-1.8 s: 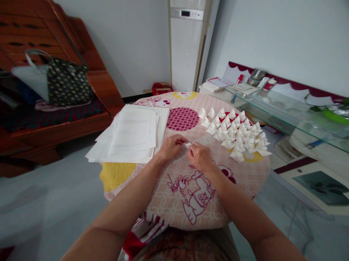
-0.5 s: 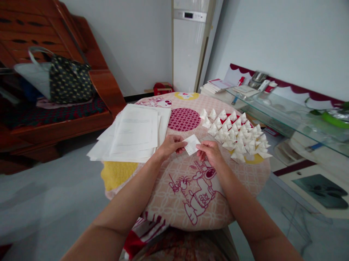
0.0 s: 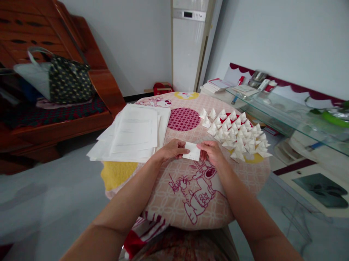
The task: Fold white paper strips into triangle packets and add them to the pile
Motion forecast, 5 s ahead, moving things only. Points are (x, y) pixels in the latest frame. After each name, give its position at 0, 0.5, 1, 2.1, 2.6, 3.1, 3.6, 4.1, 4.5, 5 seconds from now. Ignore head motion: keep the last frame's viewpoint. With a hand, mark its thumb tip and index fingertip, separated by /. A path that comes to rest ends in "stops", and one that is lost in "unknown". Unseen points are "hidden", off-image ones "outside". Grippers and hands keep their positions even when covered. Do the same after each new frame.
right hand: (196, 145)/(200, 151) (195, 148)/(197, 151) (195, 151)/(194, 151) (197, 155)/(196, 159) (197, 153)/(198, 157) (200, 153)/(200, 155) (200, 152)/(200, 155) (199, 152)/(199, 155) (199, 152)/(199, 155) (196, 152)/(199, 154)

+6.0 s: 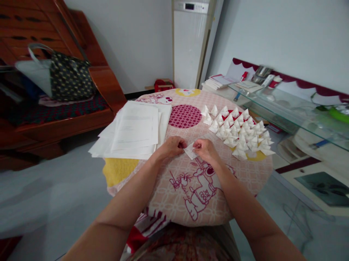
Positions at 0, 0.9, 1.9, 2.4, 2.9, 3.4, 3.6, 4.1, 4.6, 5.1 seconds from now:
small folded white paper: (190, 151) (191, 151) (192, 151) (195, 146) (197, 146) (196, 149) (195, 148) (192, 150) stops
left hand: (181, 151)/(185, 150) (183, 147)/(181, 148) (187, 149)/(186, 148) (193, 144)/(191, 142) (194, 135)/(194, 143) (192, 147)/(193, 144) (191, 147)/(192, 144) (187, 149)/(189, 145) (189, 148)/(187, 150) (188, 147)/(187, 149)
right hand: (194, 150)/(192, 149) (191, 149)/(192, 148) (193, 150)/(192, 148) (196, 146)/(199, 149) (198, 146)/(201, 149) (205, 135)/(201, 145) (204, 138)/(202, 145) (197, 150)/(196, 150) stops

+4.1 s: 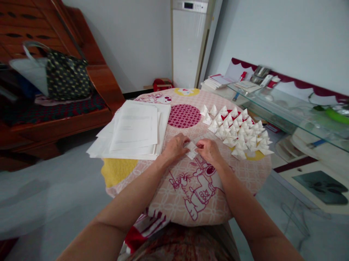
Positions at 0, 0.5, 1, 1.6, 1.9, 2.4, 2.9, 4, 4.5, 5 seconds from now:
left hand: (186, 149)/(189, 144) (188, 147)/(187, 149) (188, 147)/(186, 148) (188, 147)/(185, 148) (189, 147)/(186, 147) (189, 148)/(187, 147) (189, 148)/(187, 147) (182, 149)/(185, 148) (179, 149)/(186, 145) (188, 146)/(185, 147)

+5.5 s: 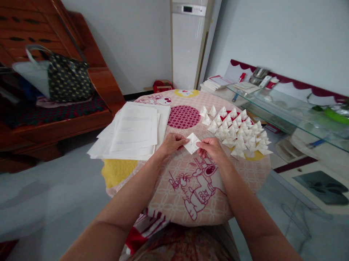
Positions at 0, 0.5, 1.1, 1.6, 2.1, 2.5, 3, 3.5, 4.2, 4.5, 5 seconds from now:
left hand: (190, 140)/(184, 147) (186, 130)/(188, 143) (191, 142)/(188, 135) (190, 141)/(190, 137) (192, 141)/(188, 143) (191, 141)/(187, 142) (192, 141)/(188, 142) (192, 141)/(188, 143) (192, 141)/(188, 143) (192, 141)/(188, 140) (192, 147)/(191, 137)

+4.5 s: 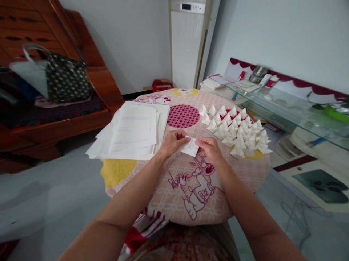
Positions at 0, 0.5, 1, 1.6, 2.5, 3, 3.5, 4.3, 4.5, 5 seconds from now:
small folded white paper: (190, 146) (190, 148) (190, 149) (192, 146) (194, 140) (187, 150) (188, 152) (190, 149) stops
left hand: (192, 140)/(187, 139) (192, 146)/(191, 136) (192, 142)/(191, 138) (189, 140)/(191, 139) (190, 141)/(187, 140) (183, 147)/(186, 147) (182, 151)/(187, 149) (183, 153)/(183, 156) (182, 152)/(182, 156) (182, 152)/(180, 156)
right hand: (194, 141)/(196, 148) (192, 142)/(195, 150) (194, 142)/(195, 149) (197, 141)/(198, 147) (196, 141)/(198, 145) (192, 151)/(191, 155) (193, 157)/(187, 156) (196, 150)/(195, 153) stops

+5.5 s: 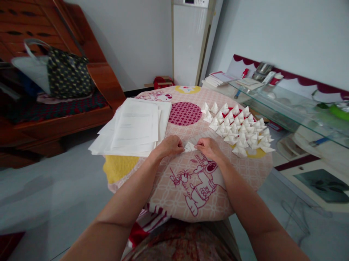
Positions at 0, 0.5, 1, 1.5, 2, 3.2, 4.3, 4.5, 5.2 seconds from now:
small folded white paper: (190, 147) (190, 147) (190, 147) (193, 147) (193, 147) (191, 145) (198, 140) stops
left hand: (181, 149)/(179, 153) (181, 149)/(180, 152) (181, 149)/(180, 151) (182, 149)/(190, 150) (182, 149)/(190, 151) (187, 149)/(191, 142) (191, 147)/(188, 148) (190, 146)/(187, 148) (190, 146)/(190, 145)

